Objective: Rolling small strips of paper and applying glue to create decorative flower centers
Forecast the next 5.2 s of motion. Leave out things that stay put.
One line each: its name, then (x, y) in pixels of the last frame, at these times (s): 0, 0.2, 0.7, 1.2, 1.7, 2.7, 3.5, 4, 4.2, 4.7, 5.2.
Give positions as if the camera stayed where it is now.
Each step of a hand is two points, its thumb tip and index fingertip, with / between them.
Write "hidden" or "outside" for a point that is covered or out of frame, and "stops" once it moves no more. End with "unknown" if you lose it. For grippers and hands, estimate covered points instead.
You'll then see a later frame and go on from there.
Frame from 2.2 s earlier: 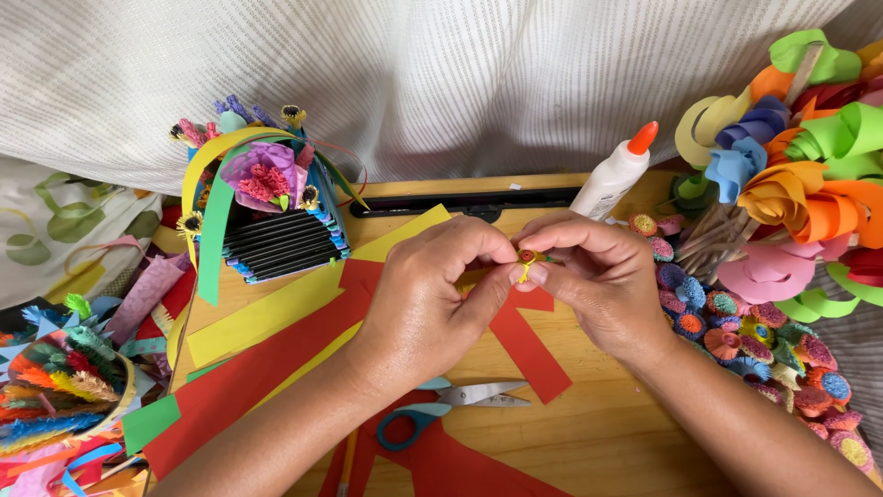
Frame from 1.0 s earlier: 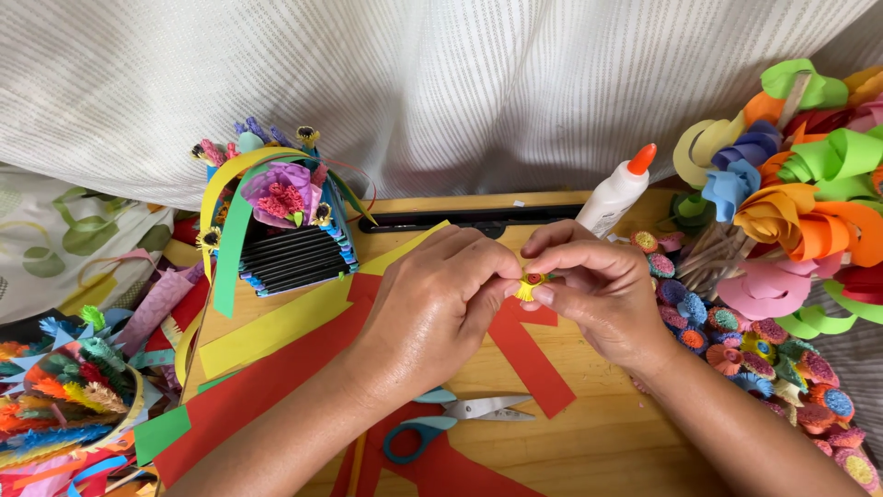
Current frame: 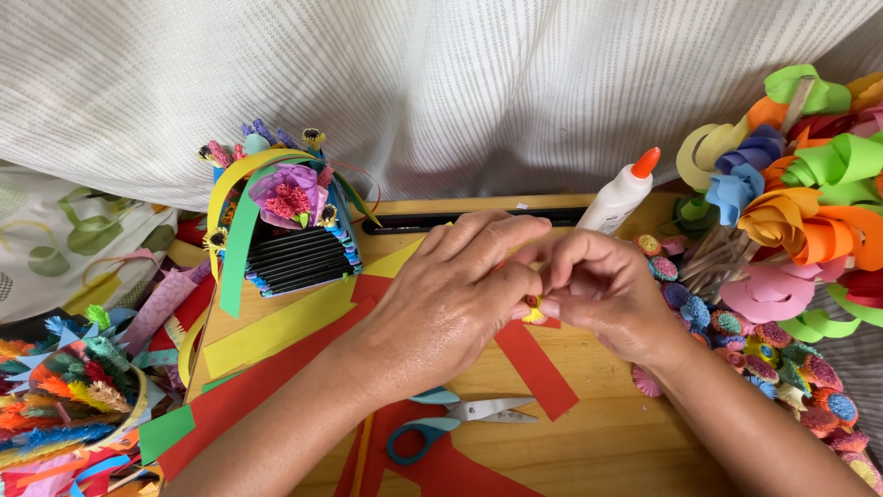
small yellow fringed paper roll with red center: (533, 308) (529, 291) (529, 285) (519, 268) (521, 270) (525, 274) (530, 312) (543, 328) (544, 329) (543, 320) (516, 265)
left hand: (526, 297)/(516, 290) (521, 275)/(516, 275) (526, 273)/(514, 270) (497, 252)/(498, 264) (516, 256)/(510, 273) (496, 268)/(494, 282) (515, 280)/(507, 301) (533, 307)/(556, 308) (541, 311)/(554, 298) (539, 309)/(537, 317) (506, 265)/(494, 263)
right hand: (541, 306)/(562, 292) (540, 290)/(552, 286) (544, 285)/(536, 278) (543, 279)/(527, 256) (539, 276)/(536, 265) (543, 270)/(539, 258) (540, 303)/(533, 296) (552, 311)/(539, 314) (552, 314)/(537, 314) (549, 303)/(544, 278) (543, 266)/(519, 243)

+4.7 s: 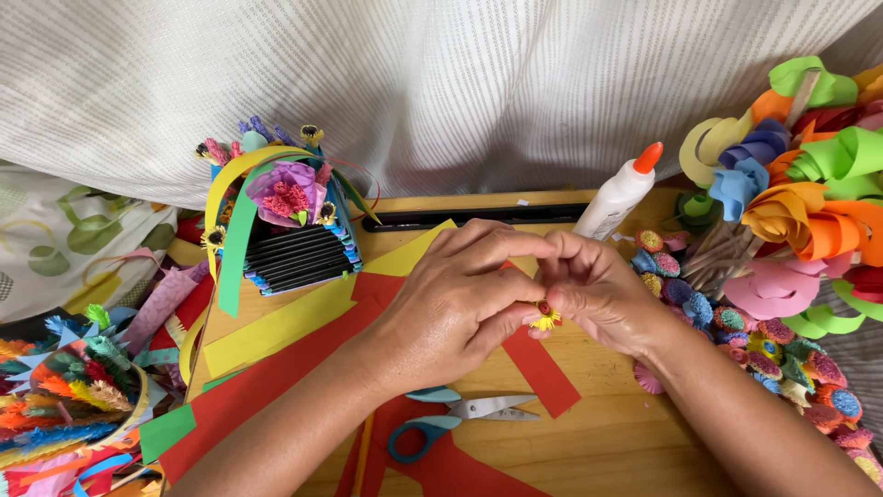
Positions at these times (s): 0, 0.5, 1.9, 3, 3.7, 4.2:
small yellow fringed paper roll with red center: (545, 316) (518, 261) (529, 279) (515, 260) (517, 258) (523, 258)
left hand: (541, 305)/(539, 314) (507, 261)/(496, 259) (511, 270)/(511, 274) (505, 264)/(506, 252) (512, 256)/(515, 249) (515, 266)/(509, 266)
right hand: (551, 299)/(546, 274) (545, 262)/(521, 239) (541, 275)/(535, 259) (551, 258)/(532, 254) (532, 267)/(525, 248) (538, 262)/(538, 245)

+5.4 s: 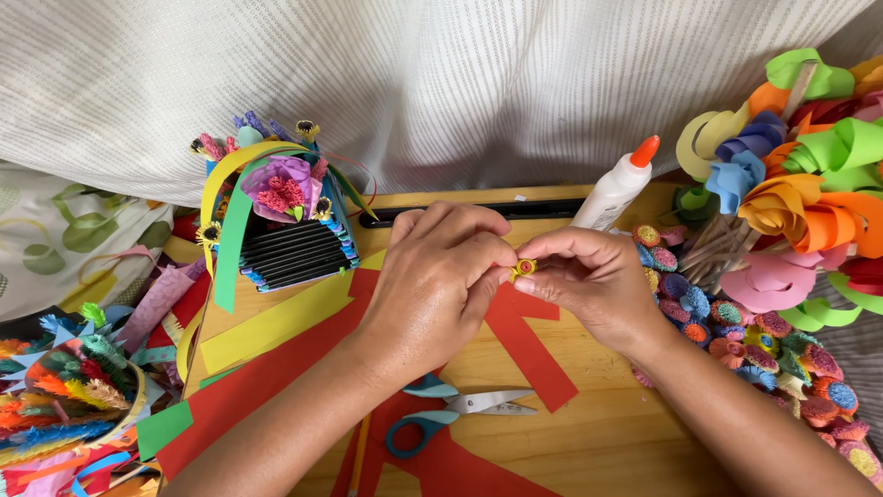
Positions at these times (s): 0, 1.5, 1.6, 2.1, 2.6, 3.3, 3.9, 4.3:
small yellow fringed paper roll with red center: (523, 269) (494, 283) (499, 274) (551, 250) (541, 270) (549, 273) (556, 269) (562, 269)
white glue bottle with orange tip: (615, 191) (558, 95) (472, 71) (444, 131) (456, 139) (465, 147) (469, 147) (472, 149)
left hand: (502, 265)/(505, 270) (540, 123)/(554, 71) (530, 104)/(506, 73) (490, 170)/(479, 143) (511, 190)/(505, 169) (527, 201)/(516, 182) (534, 206)/(522, 186) (539, 209)/(530, 192)
right hand: (519, 285)/(520, 258) (501, 293)/(495, 270) (506, 286)/(503, 262) (552, 261)/(559, 245) (550, 277)/(550, 268) (548, 279)/(557, 263) (552, 280)/(566, 260) (554, 282)/(570, 261)

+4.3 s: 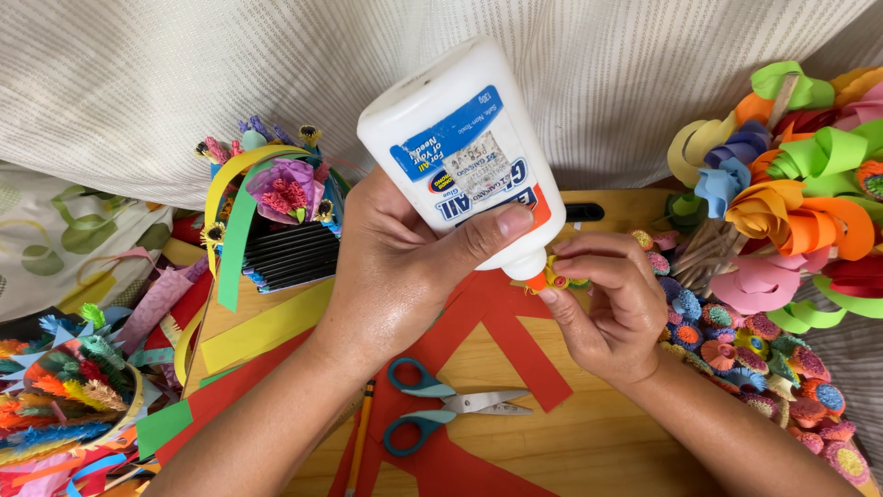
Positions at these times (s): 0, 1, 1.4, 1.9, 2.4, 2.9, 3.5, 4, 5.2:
white glue bottle with orange tip: (464, 157) (421, 135) (469, 161) (500, 175) (498, 177) (496, 178) (497, 178) (499, 183) (500, 185)
left hand: (528, 217)/(520, 199) (465, 168)/(457, 151) (501, 210)/(523, 172) (535, 268)/(536, 212) (532, 268)/(533, 216) (526, 264)/(530, 217) (529, 269)/(529, 219) (533, 273)/(529, 228) (527, 263)/(525, 230)
right hand: (545, 287)/(561, 267) (553, 276)/(570, 258) (572, 290)/(582, 282) (554, 273)/(551, 249) (547, 291)/(544, 267) (544, 296)/(542, 270) (543, 296)/(544, 270) (544, 281)/(543, 255) (538, 281)/(539, 255)

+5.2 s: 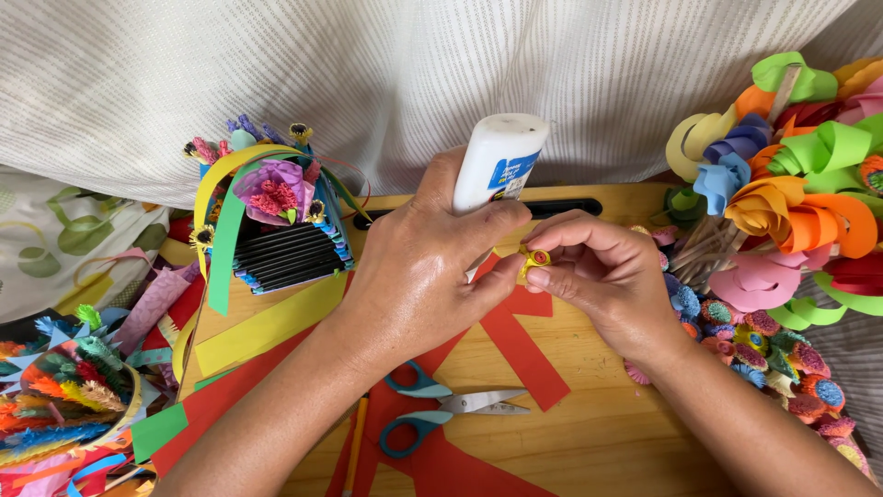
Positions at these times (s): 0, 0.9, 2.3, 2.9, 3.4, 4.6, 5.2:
small yellow fringed paper roll with red center: (533, 262) (529, 256) (533, 272) (539, 325) (455, 349) (456, 346) (542, 263)
white glue bottle with orange tip: (493, 179) (454, 143) (420, 134) (420, 125) (564, 165) (666, 182) (656, 184)
left hand: (520, 259)/(518, 225) (470, 213)/(503, 175) (467, 179)/(458, 122) (472, 197)/(458, 118) (594, 170)/(594, 174) (623, 230)/(655, 230) (516, 216)/(531, 209)
right hand: (533, 276)/(534, 250) (532, 273)/(532, 247) (530, 288)/(527, 261) (556, 331)/(543, 312) (456, 356)/(450, 338) (460, 356)/(453, 337) (550, 273)/(544, 250)

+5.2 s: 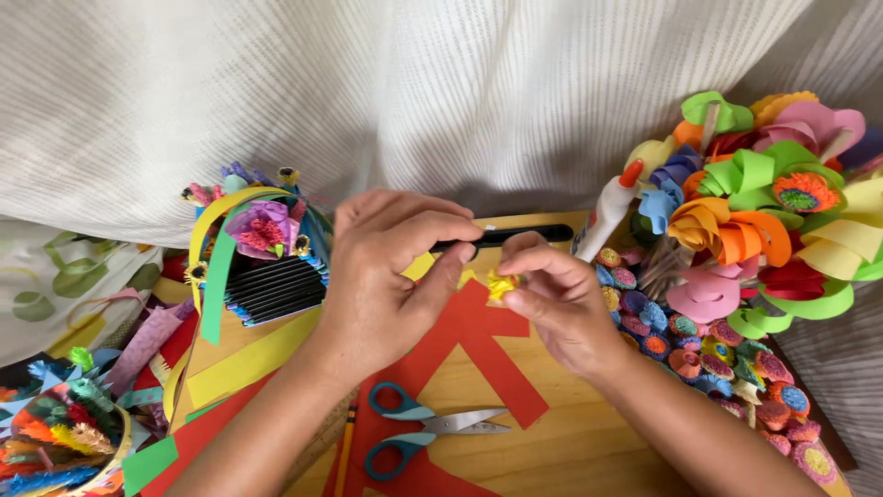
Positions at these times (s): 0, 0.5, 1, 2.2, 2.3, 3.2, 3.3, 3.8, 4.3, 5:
small yellow fringed paper roll with red center: (502, 286) (511, 269) (508, 272) (499, 284) (498, 286) (503, 282) (504, 282) (508, 280) (514, 286) (509, 296)
left hand: (467, 244)/(480, 238) (501, 280)/(496, 265) (488, 271)/(501, 266) (493, 281)/(494, 264) (496, 281)/(492, 268) (497, 284)/(491, 270) (495, 282)/(492, 269) (495, 286)/(509, 261) (492, 279)/(507, 284) (481, 290)/(521, 279)
right hand: (509, 295)/(503, 274) (514, 281)/(514, 259) (507, 285)/(510, 263) (499, 289)/(497, 266) (500, 291)/(496, 268) (500, 287)/(500, 266) (502, 286)/(502, 266) (517, 288)/(518, 266) (517, 293)/(518, 271) (519, 302)/(522, 277)

